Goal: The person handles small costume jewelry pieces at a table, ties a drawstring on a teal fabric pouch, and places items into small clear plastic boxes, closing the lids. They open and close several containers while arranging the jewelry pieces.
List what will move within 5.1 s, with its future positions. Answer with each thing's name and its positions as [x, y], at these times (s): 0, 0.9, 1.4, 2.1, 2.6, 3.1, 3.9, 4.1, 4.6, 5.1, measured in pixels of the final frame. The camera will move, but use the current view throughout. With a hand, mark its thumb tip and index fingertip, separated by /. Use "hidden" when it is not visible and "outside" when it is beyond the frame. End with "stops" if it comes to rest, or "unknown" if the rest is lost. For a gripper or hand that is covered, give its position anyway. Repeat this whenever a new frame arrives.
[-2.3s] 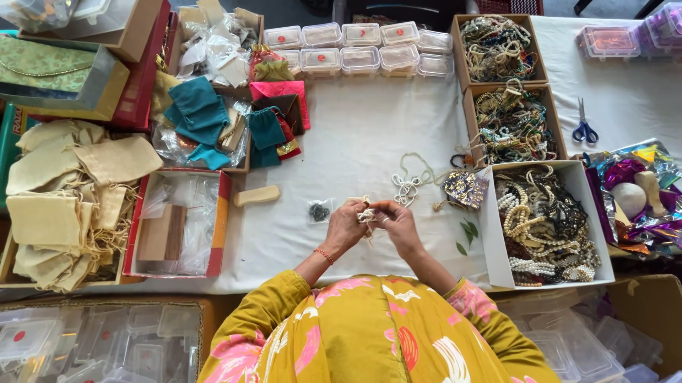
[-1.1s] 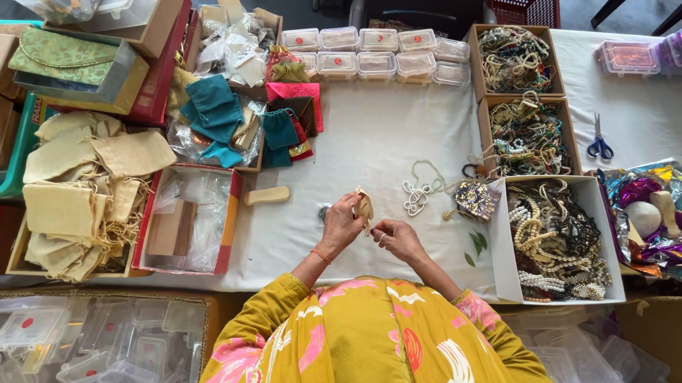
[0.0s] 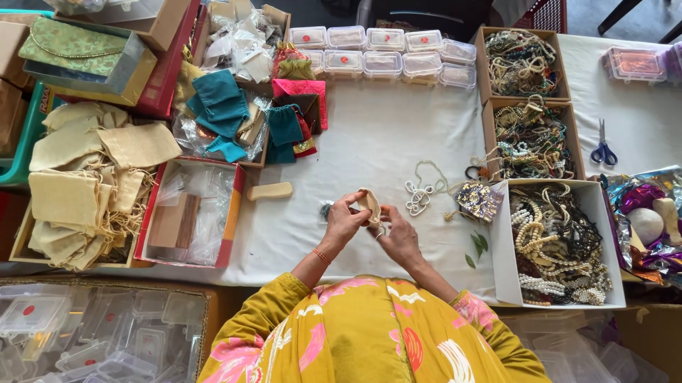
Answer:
cream drawstring pouch: [369, 207] [373, 213] [365, 224] [363, 202] [381, 198] [385, 199] [371, 199] [375, 200] [387, 201] [381, 201]
clear plastic box with red sticker: hidden hidden hidden hidden [137, 309] [151, 308] [354, 217] [359, 209] [350, 201] [367, 202]
left hand: [368, 212]/[365, 193] [367, 217]/[371, 212] [354, 216]/[357, 212] [289, 209]/[294, 203] [158, 313]/[146, 316] [172, 304]/[148, 307] [340, 211]/[335, 191] [353, 219]/[340, 184] [353, 210]/[329, 174] [365, 214]/[345, 196]
right hand: [370, 228]/[380, 209] [389, 209]/[384, 200] [386, 219]/[375, 213] [372, 206]/[374, 199] [389, 202]/[390, 201] [393, 202]/[393, 202] [386, 211]/[374, 210] [392, 207]/[379, 205] [387, 209]/[383, 203] [382, 210]/[378, 210]

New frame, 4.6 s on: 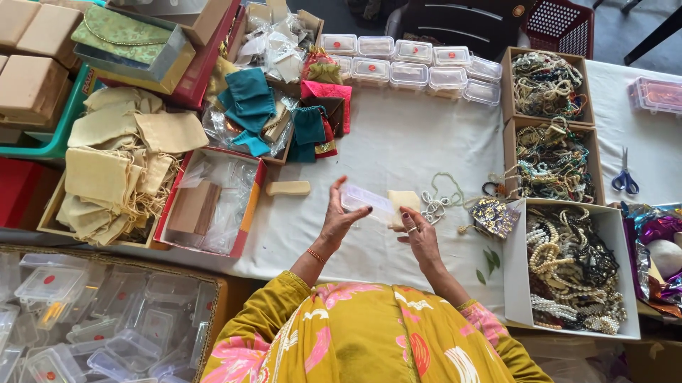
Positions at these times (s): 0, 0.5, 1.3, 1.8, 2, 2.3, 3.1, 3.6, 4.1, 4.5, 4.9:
cream drawstring pouch: [405, 206] [399, 206] [408, 200] [437, 176] [415, 188] [381, 210] [376, 215] [375, 214] [379, 216] [379, 226] hidden
clear plastic box with red sticker: [369, 203] [386, 206] [383, 223] [381, 233] [379, 220] [380, 206] [379, 209] [377, 208] [381, 210] [379, 220] [382, 220]
left hand: [372, 212]/[351, 175] [382, 218]/[363, 198] [365, 214]/[373, 196] [368, 231]/[379, 202] [368, 219]/[370, 192] [361, 201]/[366, 185] [356, 201]/[364, 190] [362, 218]/[363, 186] [367, 223]/[366, 189] [365, 220]/[368, 201] [353, 213]/[369, 196]
right hand: [405, 214]/[400, 208] [400, 214]/[395, 214] [422, 198]/[411, 204] [435, 194]/[433, 184] [422, 207]/[439, 189] [395, 227]/[386, 218] [394, 231]/[385, 232] [398, 226]/[400, 219] [390, 227]/[394, 217] [400, 218]/[403, 201] [422, 208]/[400, 202]

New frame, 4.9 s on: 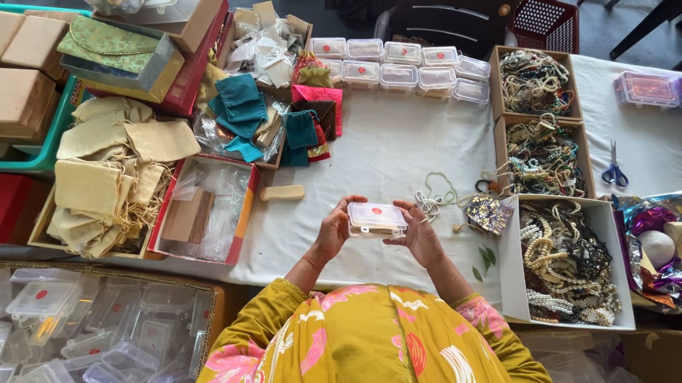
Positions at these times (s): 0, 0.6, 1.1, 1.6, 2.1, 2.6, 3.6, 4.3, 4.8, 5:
clear plastic box with red sticker: [376, 220] [371, 212] [362, 218] [368, 214] [401, 183] [474, 96] [476, 56] [473, 47] stops
left hand: [348, 214]/[363, 197] [362, 219]/[358, 192] [351, 218]/[352, 203] [356, 218]/[352, 200] [328, 218]/[313, 196] [322, 220]/[312, 202] stops
right hand: [416, 207]/[394, 202] [391, 222]/[392, 202] [376, 239]/[373, 214] [380, 225]/[391, 201] [415, 192]/[413, 189] [482, 111]/[483, 111] [485, 72]/[491, 77] [457, 50]/[456, 22] [426, 59]/[429, 41] [414, 60]/[427, 40]

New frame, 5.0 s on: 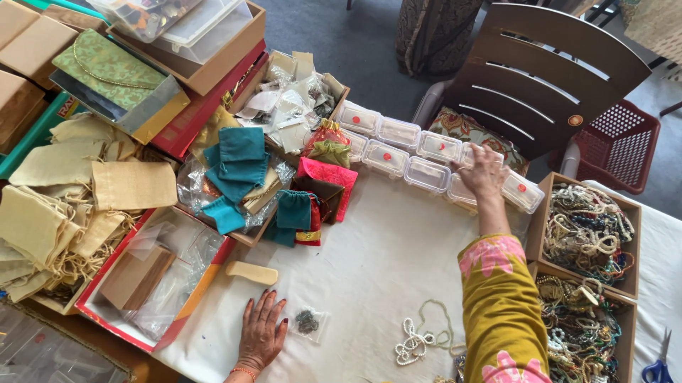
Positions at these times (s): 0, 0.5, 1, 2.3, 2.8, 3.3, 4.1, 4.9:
right hand: [452, 167]/[475, 148] [412, 188]/[419, 155] [362, 180]/[365, 145] [388, 173]/[401, 143] [494, 226]/[515, 194] [494, 206]/[512, 180] [470, 157]/[487, 150] [375, 303]/[388, 283]

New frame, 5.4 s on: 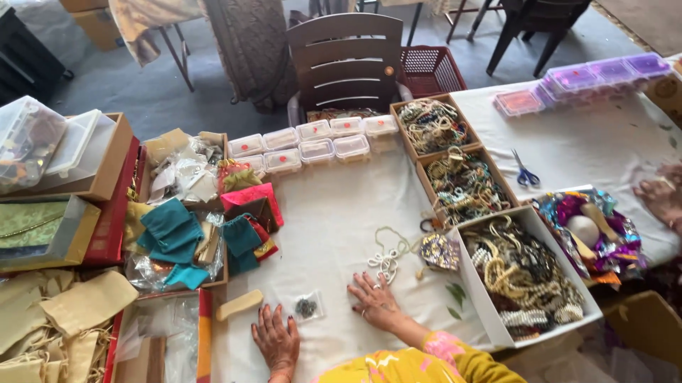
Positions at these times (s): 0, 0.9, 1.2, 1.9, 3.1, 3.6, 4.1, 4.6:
empty clear hinged plastic box: hidden hidden hidden hidden outside outside [325, 304] [375, 303]
left hand: [290, 320]/[278, 307] [286, 319]/[277, 301] [288, 323]/[279, 305] [296, 335]/[283, 317] outside outside/[130, 374] [317, 363]/[333, 360] [355, 347]/[367, 341]
right hand: [355, 308]/[350, 287] [388, 317]/[387, 292] [394, 301]/[393, 279] [387, 315]/[384, 297] [395, 296]/[391, 281] [398, 306]/[395, 292] [391, 309]/[393, 297] [394, 303]/[390, 295]

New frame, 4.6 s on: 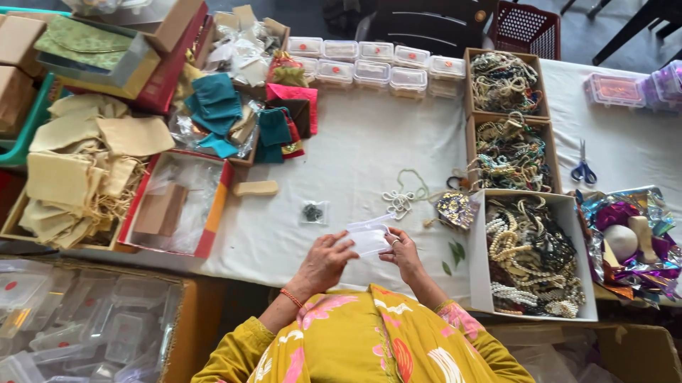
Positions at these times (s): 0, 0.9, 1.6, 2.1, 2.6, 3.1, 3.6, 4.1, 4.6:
empty clear hinged plastic box: [368, 237] [352, 222] [288, 224] [257, 213] stops
left hand: [343, 261]/[355, 256] [322, 239]/[312, 218] [267, 217]/[274, 218] [240, 212]/[227, 192] [135, 245]/[124, 234] [144, 290]/[106, 287] [120, 285]/[99, 288] [102, 277]/[80, 276] [154, 212]/[145, 206]
right hand: [385, 235]/[383, 230] [374, 223]/[376, 216] [343, 232]/[339, 232] [359, 235]/[355, 235] stops

